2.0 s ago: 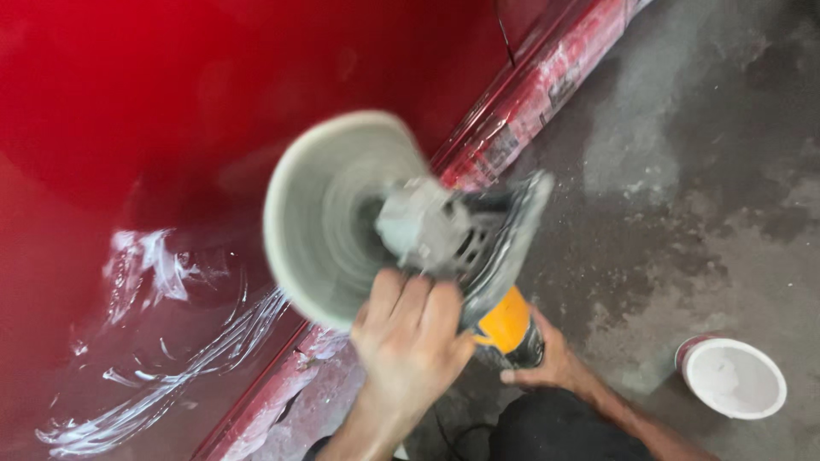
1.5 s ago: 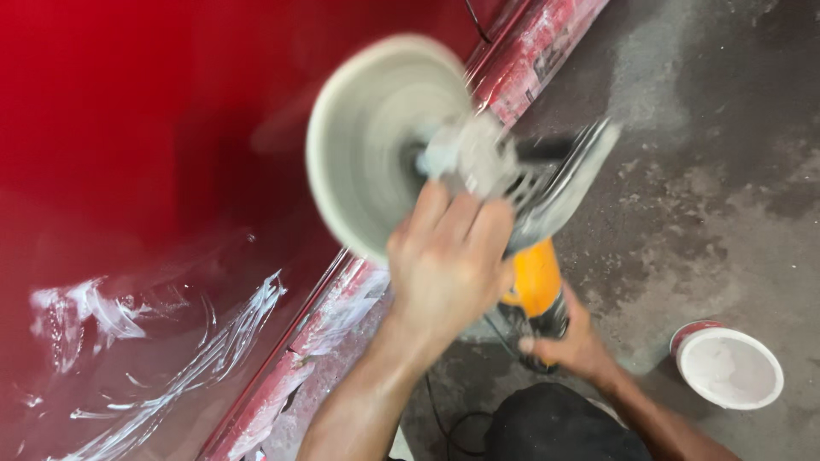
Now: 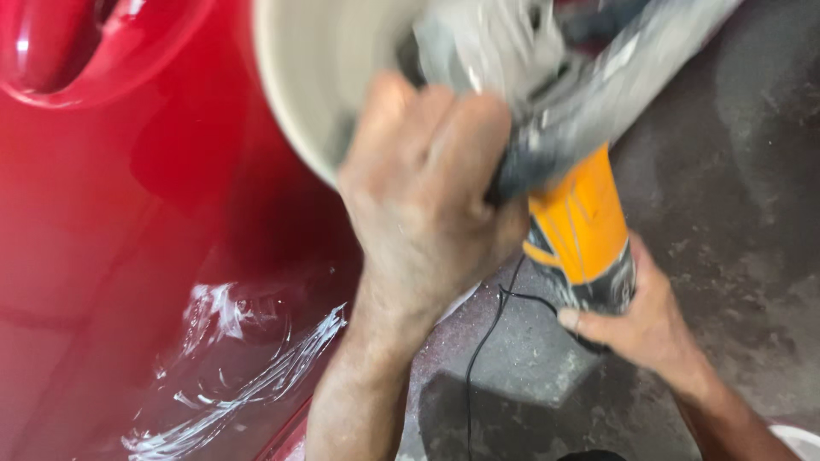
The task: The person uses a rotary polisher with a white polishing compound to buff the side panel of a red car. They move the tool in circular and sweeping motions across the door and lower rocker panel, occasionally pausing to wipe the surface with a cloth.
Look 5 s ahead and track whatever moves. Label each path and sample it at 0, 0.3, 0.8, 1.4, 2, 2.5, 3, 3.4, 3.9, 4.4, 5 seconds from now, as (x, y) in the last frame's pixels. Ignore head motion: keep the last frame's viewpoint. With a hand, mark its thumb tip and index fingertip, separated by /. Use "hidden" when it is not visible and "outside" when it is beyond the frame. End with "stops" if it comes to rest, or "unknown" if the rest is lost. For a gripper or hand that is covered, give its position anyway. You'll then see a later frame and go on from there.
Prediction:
orange rotary polisher with white pad: (538, 118) (518, 209) (498, 119) outside outside outside (464, 210) (478, 109) (487, 92) (488, 132) outside
left hand: (531, 165)/(488, 158) (519, 244)/(493, 239) (432, 156)/(398, 164) outside (498, 40)/(453, 7) outside (399, 290)/(367, 289) (381, 214)/(338, 208) (392, 195)/(331, 188) (398, 215)/(350, 239) outside
right hand: (572, 319)/(596, 242) (566, 362)/(584, 285) (586, 319)/(618, 231) (675, 216)/(710, 124) (664, 238)/(706, 155) (662, 238)/(709, 146) (596, 347)/(610, 247) (598, 312)/(628, 210) (613, 307)/(638, 207) (642, 309)/(662, 208) (740, 230)/(781, 129)

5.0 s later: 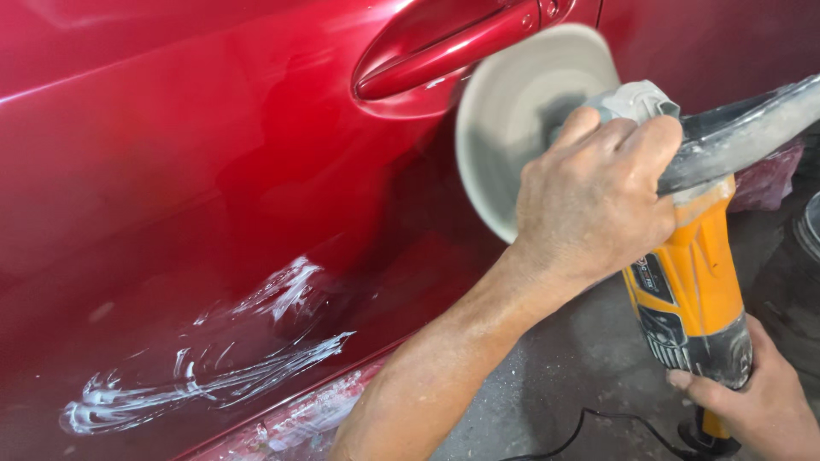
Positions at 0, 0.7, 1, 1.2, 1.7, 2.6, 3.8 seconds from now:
orange rotary polisher with white pad: (660, 179) (466, 295) (545, 245) (629, 195) (440, 335) (310, 355) (267, 363)
left hand: (720, 196)/(646, 176) (440, 342)/(428, 328) (540, 282)/(517, 272) (634, 213)/(598, 204) (448, 356)/(439, 349) (279, 399)/(251, 399) (205, 438)/(183, 433)
right hand: (674, 378)/(702, 323) (535, 442)/(554, 357) (577, 419)/(600, 346) (612, 381)/(644, 323) outside/(525, 383) outside/(449, 372) outside/(428, 376)

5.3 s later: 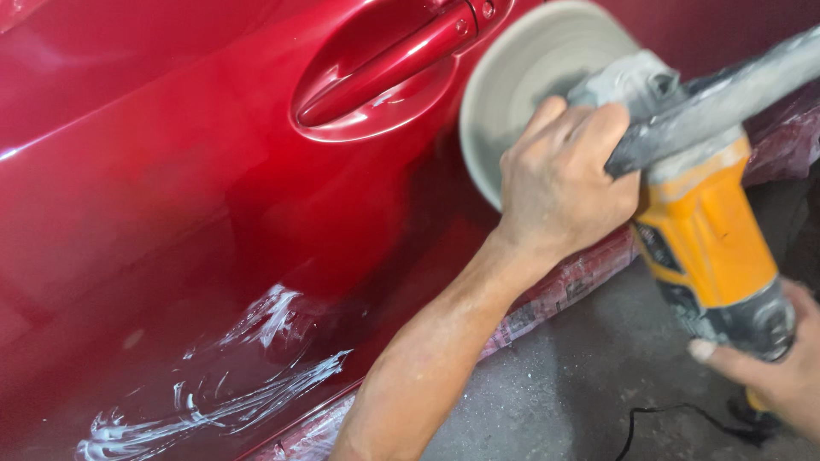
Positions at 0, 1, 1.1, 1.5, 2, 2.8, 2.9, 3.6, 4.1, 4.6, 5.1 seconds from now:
orange rotary polisher with white pad: (664, 151) (621, 169) (599, 193) (398, 313) (324, 285) (518, 144) (453, 182) (193, 197) (136, 309) (482, 276) (597, 234)
left hand: (628, 158)/(612, 142) (624, 194)/(612, 158) (585, 225)/(577, 195) (368, 416)/(322, 365) (243, 333)/(221, 339) (480, 177)/(460, 122) (372, 237)/(353, 218) (93, 271)/(56, 277) (93, 405)/(53, 383) (484, 335)/(444, 311) (653, 269)/(618, 223)
right hand: (699, 340)/(729, 297) (626, 342)/(668, 295) (604, 357)/(643, 307) (477, 430)/(509, 339) (446, 435)/(482, 317) (550, 356)/(587, 291) (505, 388)/(542, 305) (336, 421)/(379, 294) outside/(358, 335) (499, 440)/(526, 362) (589, 411)/(606, 355)

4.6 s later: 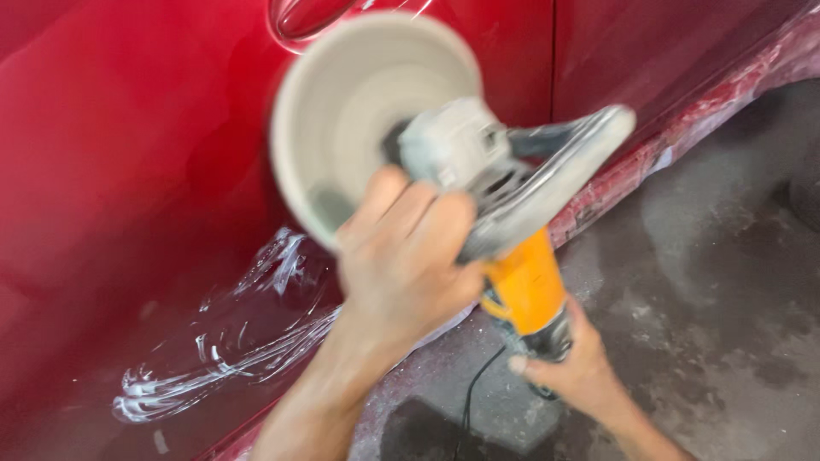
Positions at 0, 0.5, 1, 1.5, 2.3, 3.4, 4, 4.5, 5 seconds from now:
orange rotary polisher with white pad: (487, 199) (605, 143) (635, 77) (611, 133) (593, 106) (607, 85) (510, 241) (514, 204) (515, 182)
left hand: (495, 245)/(452, 224) (668, 164)/(630, 118) (612, 71)/(611, 53) (595, 132)/(587, 116) (555, 119)/(546, 109) (579, 84)/(562, 89) (505, 263)/(503, 251) (489, 213)/(489, 207) (495, 195)/(486, 199)
right hand: (514, 359)/(535, 286) (599, 325)/(614, 272) (643, 290)/(671, 234) (644, 314)/(670, 256) (644, 304)/(677, 235) (652, 285)/(696, 217) (558, 379)/(583, 310) (561, 359)/(590, 284) (559, 350)/(589, 283)

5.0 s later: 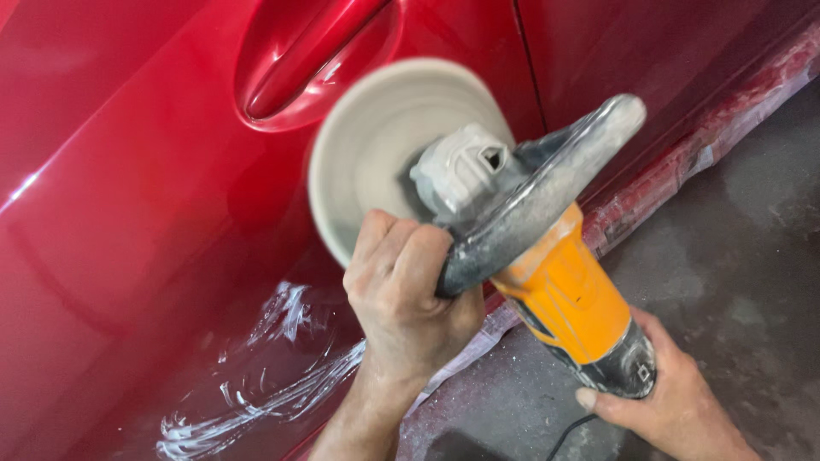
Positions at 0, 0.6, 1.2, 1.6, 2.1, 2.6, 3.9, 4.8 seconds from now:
orange rotary polisher with white pad: (506, 218) (435, 270) (524, 207) (394, 275) (542, 144) (498, 108) (543, 247) (414, 388)
left hand: (461, 248)/(445, 256) (381, 343)/(364, 319) (449, 249)/(425, 259) (321, 353)/(291, 356) (548, 134)/(476, 130) (416, 40)/(384, 44) (501, 293)/(463, 293) outside/(352, 455)
right hand: (583, 388)/(615, 311) (548, 412)/(569, 315) (597, 378)/(626, 300) (462, 350)/(483, 252) (505, 175)/(536, 69) (508, 157)/(540, 46) (612, 397)/(643, 327) outside/(503, 384)

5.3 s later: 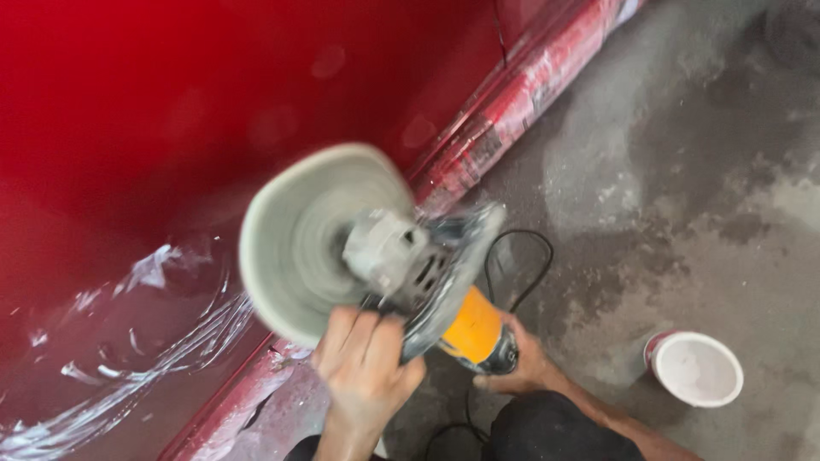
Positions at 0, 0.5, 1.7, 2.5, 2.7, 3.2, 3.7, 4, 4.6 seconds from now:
orange rotary polisher with white pad: (420, 279) (481, 235) (548, 212) (603, 178) (596, 175) (500, 263) (528, 88) (439, 108) (397, 75)
left hand: (411, 340)/(399, 323) (470, 271)/(466, 258) (585, 182)/(582, 178) (669, 137)/(659, 142) (675, 131)/(664, 136) (534, 236)/(532, 232) (561, 100)/(541, 95) (430, 149)/(410, 144) (319, 172)/(296, 155)
right hand: (468, 375)/(475, 300) (488, 340)/(502, 276) (545, 295)/(518, 273) (599, 254)/(548, 268) (588, 251)/(542, 267) (507, 357)/(490, 314) (512, 270)/(535, 198) (480, 284)/(508, 205) (502, 277)/(532, 176)

